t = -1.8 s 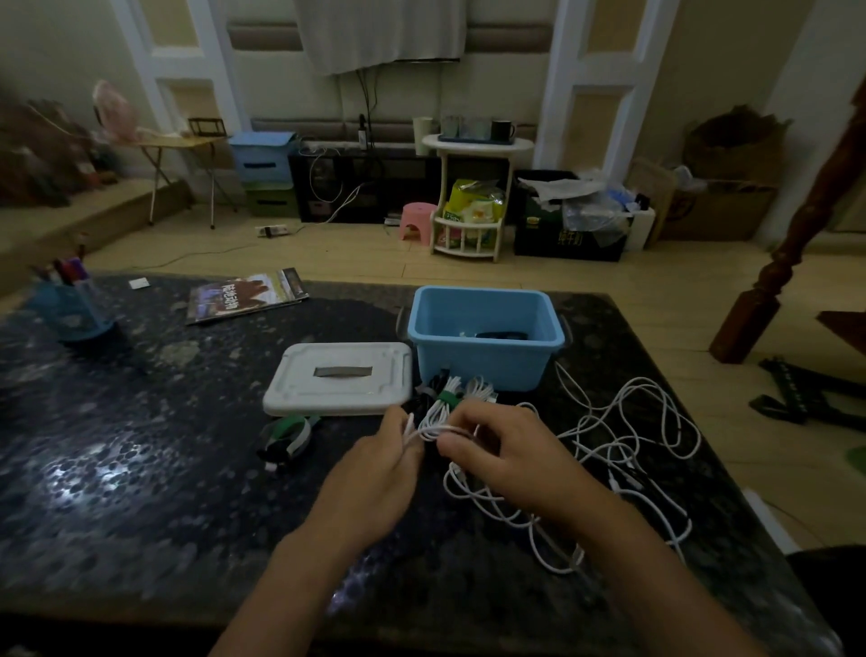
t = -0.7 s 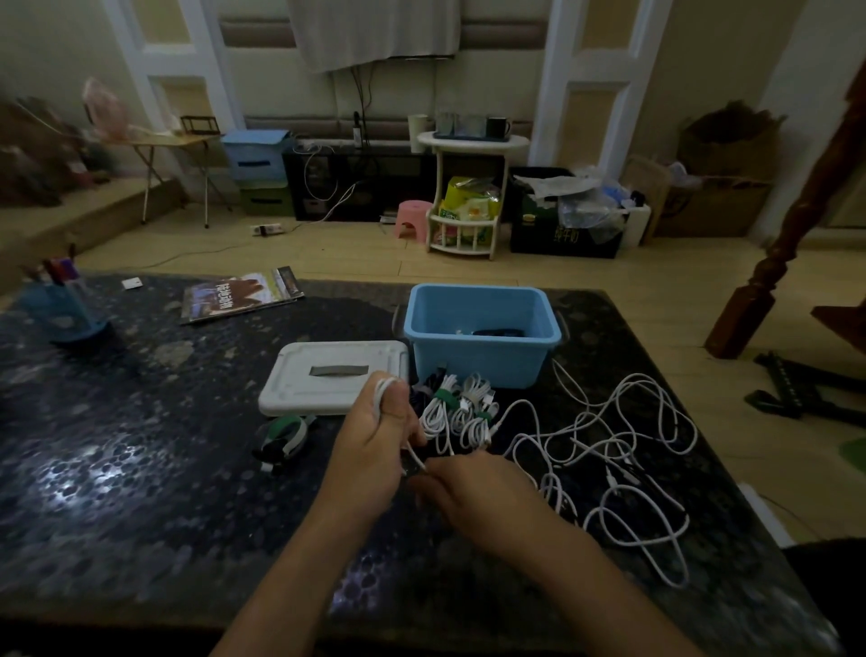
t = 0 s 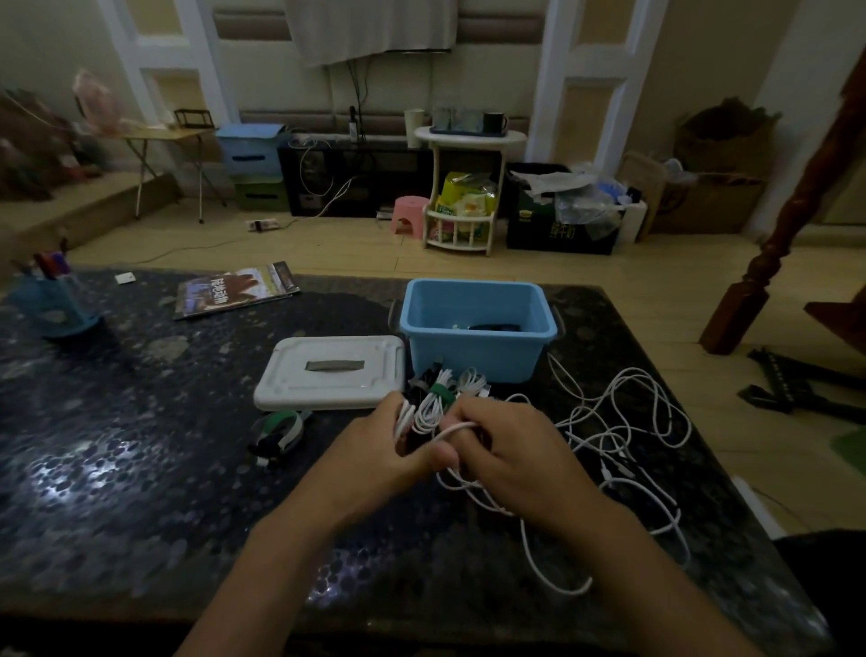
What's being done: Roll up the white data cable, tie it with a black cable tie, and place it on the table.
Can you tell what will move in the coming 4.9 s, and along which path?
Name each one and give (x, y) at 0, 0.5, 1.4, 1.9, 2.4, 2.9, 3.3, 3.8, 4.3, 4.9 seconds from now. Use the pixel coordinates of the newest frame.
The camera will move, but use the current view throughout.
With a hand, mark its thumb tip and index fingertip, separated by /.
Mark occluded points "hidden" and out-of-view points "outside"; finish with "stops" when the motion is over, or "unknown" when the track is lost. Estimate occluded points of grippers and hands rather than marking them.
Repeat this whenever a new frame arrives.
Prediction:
white data cable: (413, 427) (423, 410) (385, 433) (407, 417) (442, 422) (432, 427) (397, 404) (344, 389) (447, 437) (443, 420)
left hand: (470, 447)/(413, 439) (440, 415)/(448, 429) (390, 396)/(393, 405) (458, 404)/(409, 432) (467, 416)/(466, 447) (470, 429)/(498, 432) (413, 425)/(419, 412) (365, 405)/(363, 388) (491, 478)/(464, 426) (463, 440)/(495, 399)
right hand: (440, 421)/(450, 440) (466, 395)/(467, 423) (438, 479)/(441, 494) (449, 393)/(445, 400) (482, 383)/(475, 400) (459, 439)/(437, 438) (433, 468)/(437, 478) (432, 468)/(413, 461) (458, 401)/(441, 384) (470, 407)/(461, 396)

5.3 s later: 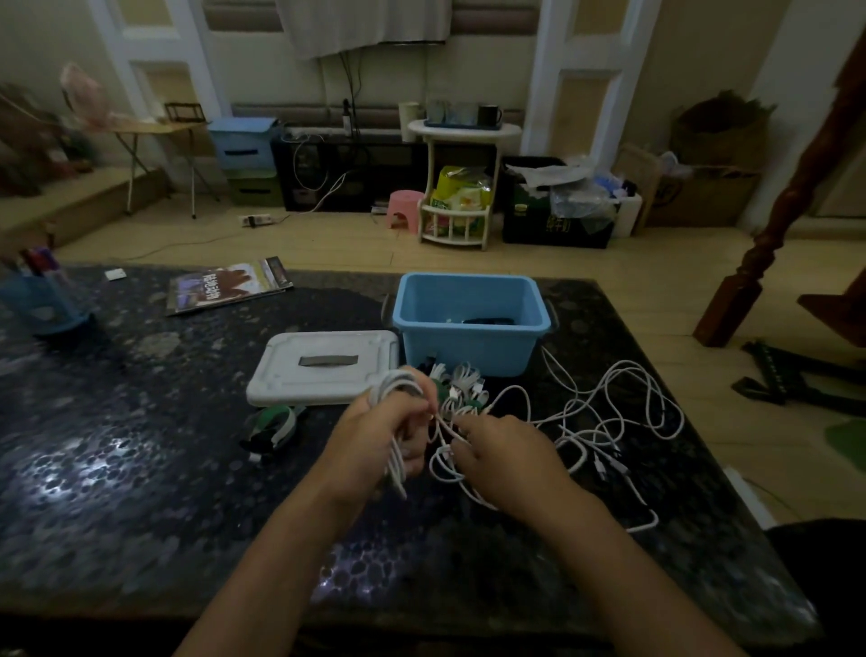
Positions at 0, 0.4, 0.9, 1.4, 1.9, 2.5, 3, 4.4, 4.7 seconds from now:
white data cable: (392, 413) (339, 382) (370, 402) (441, 420) (398, 428) (355, 415) (393, 413) (391, 427) (348, 386)
left hand: (425, 404)/(439, 405) (364, 420)/(359, 380) (424, 375)/(378, 397) (458, 431)/(458, 442) (424, 398)/(440, 407) (377, 389)/(367, 385) (465, 442)/(397, 419) (422, 410)/(407, 397) (376, 366)/(360, 384)
right hand: (453, 435)/(455, 432) (445, 453)/(431, 448) (453, 398)/(438, 374) (466, 376)/(469, 383) (435, 449)/(435, 460) (424, 476)/(420, 484) (423, 397)/(409, 384) (433, 467)/(427, 470) (423, 445)/(416, 444)

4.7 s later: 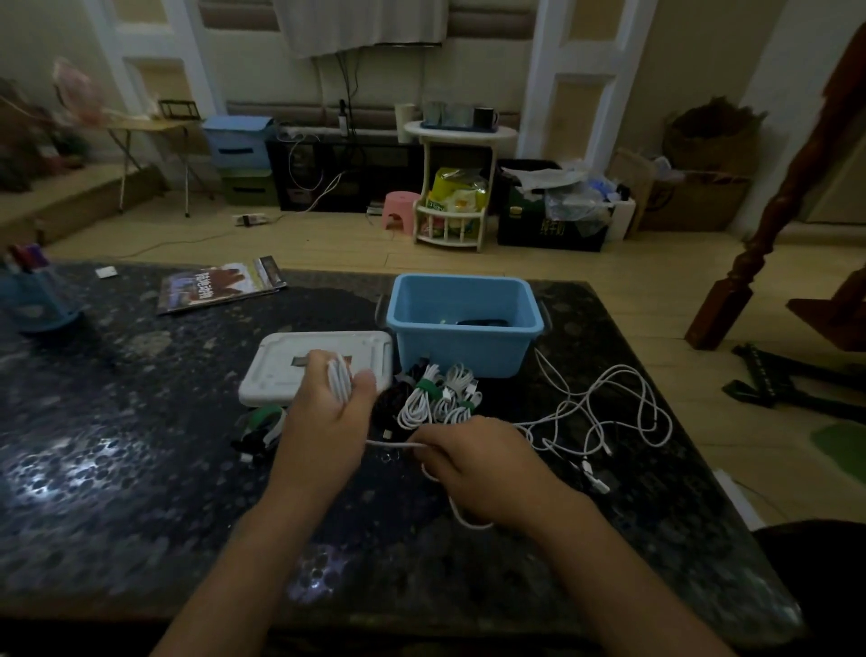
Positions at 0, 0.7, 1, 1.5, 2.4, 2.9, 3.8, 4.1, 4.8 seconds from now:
white data cable: (341, 386) (385, 412) (421, 417) (410, 410) (334, 378) (394, 421) (391, 410) (393, 410) (423, 447)
left hand: (368, 366)/(352, 384) (421, 423)/(378, 410) (438, 434)/(435, 434) (441, 433)/(472, 404) (372, 357)/(346, 372) (459, 453)/(393, 422) (414, 417)/(410, 420) (410, 414)/(410, 412) (444, 460)/(435, 407)
right hand: (415, 445)/(409, 445) (433, 417)/(410, 389) (463, 378)/(446, 371) (446, 414)/(441, 412) (426, 425)/(407, 415) (460, 376)/(438, 373) (398, 480)/(408, 488) (434, 473)/(419, 450) (415, 417)/(428, 454)

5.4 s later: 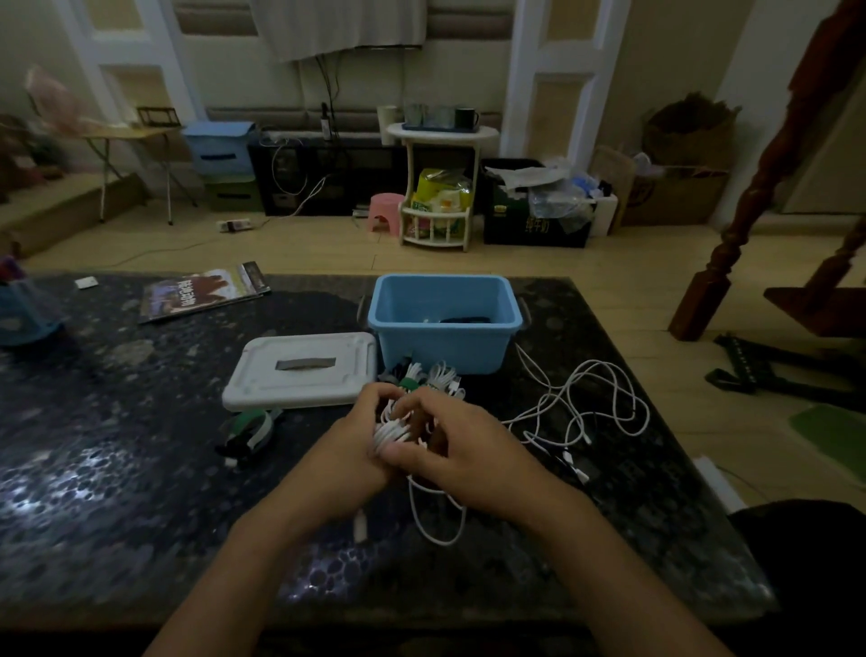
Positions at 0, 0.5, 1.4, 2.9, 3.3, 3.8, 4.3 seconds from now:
white data cable: (390, 436) (392, 439) (399, 449) (120, 472) (159, 467) (206, 458) (205, 458)
black cable tie: (234, 446) (234, 446) (234, 446) (224, 451) (246, 448) (249, 458) (281, 461)
green cable tie: (246, 420) (246, 420) (246, 420) (246, 420) (244, 432) (248, 441) (267, 454)
white cable tie: (261, 432) (261, 432) (261, 432) hidden (215, 455) (218, 436) (227, 446)
left hand: (417, 456)/(410, 393) (424, 483)/(421, 393) (385, 468)/(381, 454) (144, 476)/(132, 498) (183, 470)/(171, 483) (236, 449)/(228, 469) (234, 463)/(227, 473)
right hand: (380, 448)/(388, 420) (381, 443)/(386, 429) (394, 414)/(409, 463) (234, 462)/(234, 426) (243, 459)/(244, 451) (253, 471)/(252, 463) (296, 456)/(295, 454)

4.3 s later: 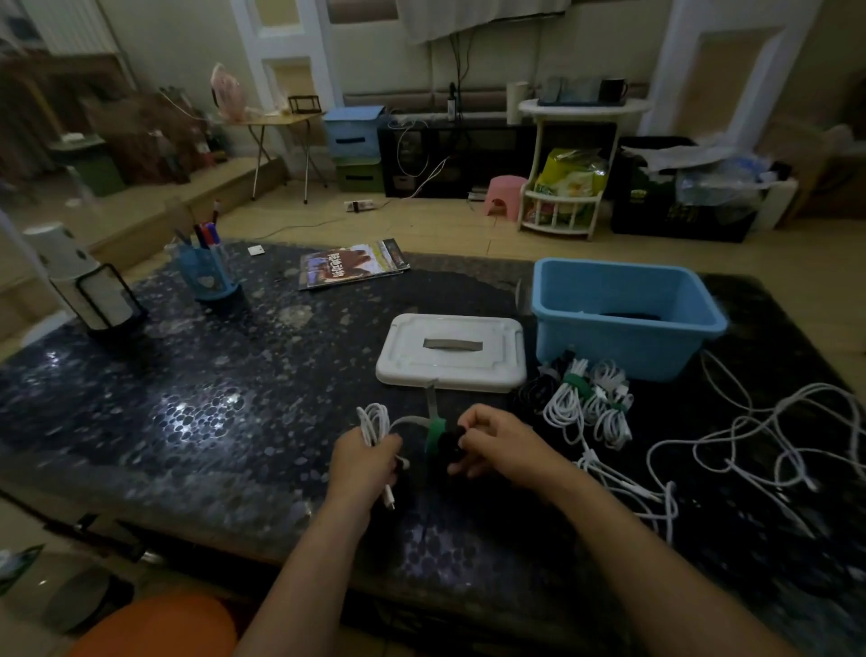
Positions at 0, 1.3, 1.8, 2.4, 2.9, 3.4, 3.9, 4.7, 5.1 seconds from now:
white data cable: (374, 427) (416, 403) (464, 415) (443, 400) (547, 393) (601, 394) (603, 400) (576, 392) (556, 374)
black cable tie: (452, 444) (523, 406) (515, 387) (533, 412) (608, 421) (666, 407) (664, 412) (655, 400) (642, 426)
green cable tie: (434, 433) hidden hidden hidden hidden (446, 473) stops
gray cable tie: (432, 402) (473, 415) stops
white cable tie: (410, 421) (514, 441) (522, 417) (499, 424) (665, 484) stops
left hand: (397, 436)/(393, 445) (446, 406)/(432, 415) (500, 426)/(488, 436) (471, 409)/(456, 406) (590, 405)/(572, 423) (641, 425)/(626, 430) (634, 432)/(622, 427) (614, 421)/(599, 413) (611, 396)/(596, 400)
right hand: (459, 441)/(461, 439) (524, 394)/(518, 411) (520, 388)/(494, 394) (528, 398)/(529, 419) (604, 420)/(594, 416) (661, 408)/(665, 406) (666, 410)/(671, 408) (654, 409)/(651, 367) (649, 416)/(644, 382)

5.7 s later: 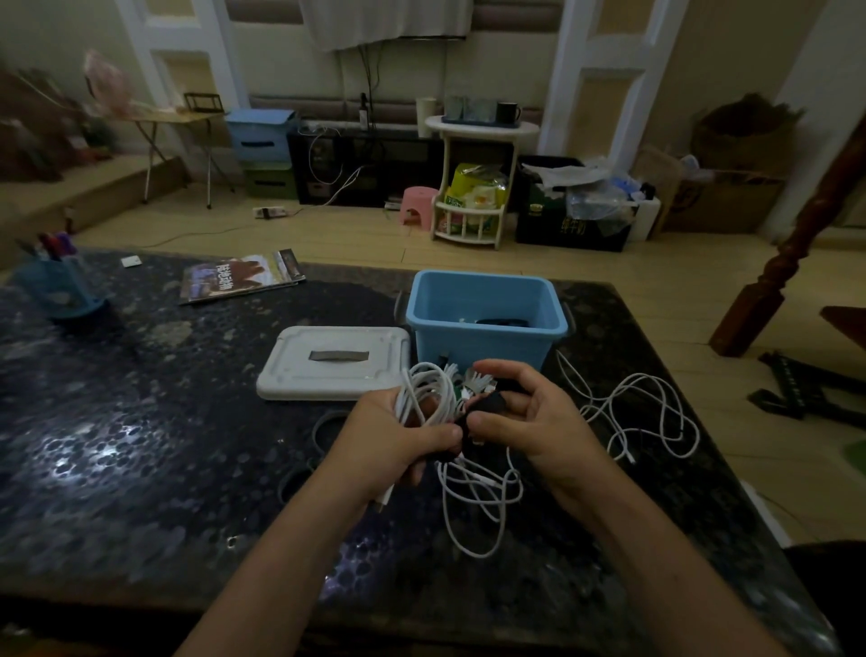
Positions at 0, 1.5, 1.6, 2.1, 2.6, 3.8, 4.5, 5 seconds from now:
white data cable: (425, 397) (424, 395) (420, 393) (424, 392) (443, 403) (426, 412) (430, 429) (433, 443)
black cable tie: (479, 410) (475, 432) (469, 432) (454, 434) hidden (438, 449) (443, 449) (447, 448)
left hand: (455, 429)/(443, 425) (456, 400)/(450, 425) (449, 395)/(447, 423) (454, 405)/(447, 408) (477, 395)/(458, 406) (425, 436)/(416, 417) (446, 478)/(456, 447) (448, 485)/(446, 442)
right hand: (468, 423)/(475, 367) (453, 429)/(448, 428) (446, 433)/(441, 428) (449, 425)/(433, 434) (442, 427)/(442, 434) (452, 450)/(456, 453) (447, 462)/(438, 457) (457, 440)/(450, 438)

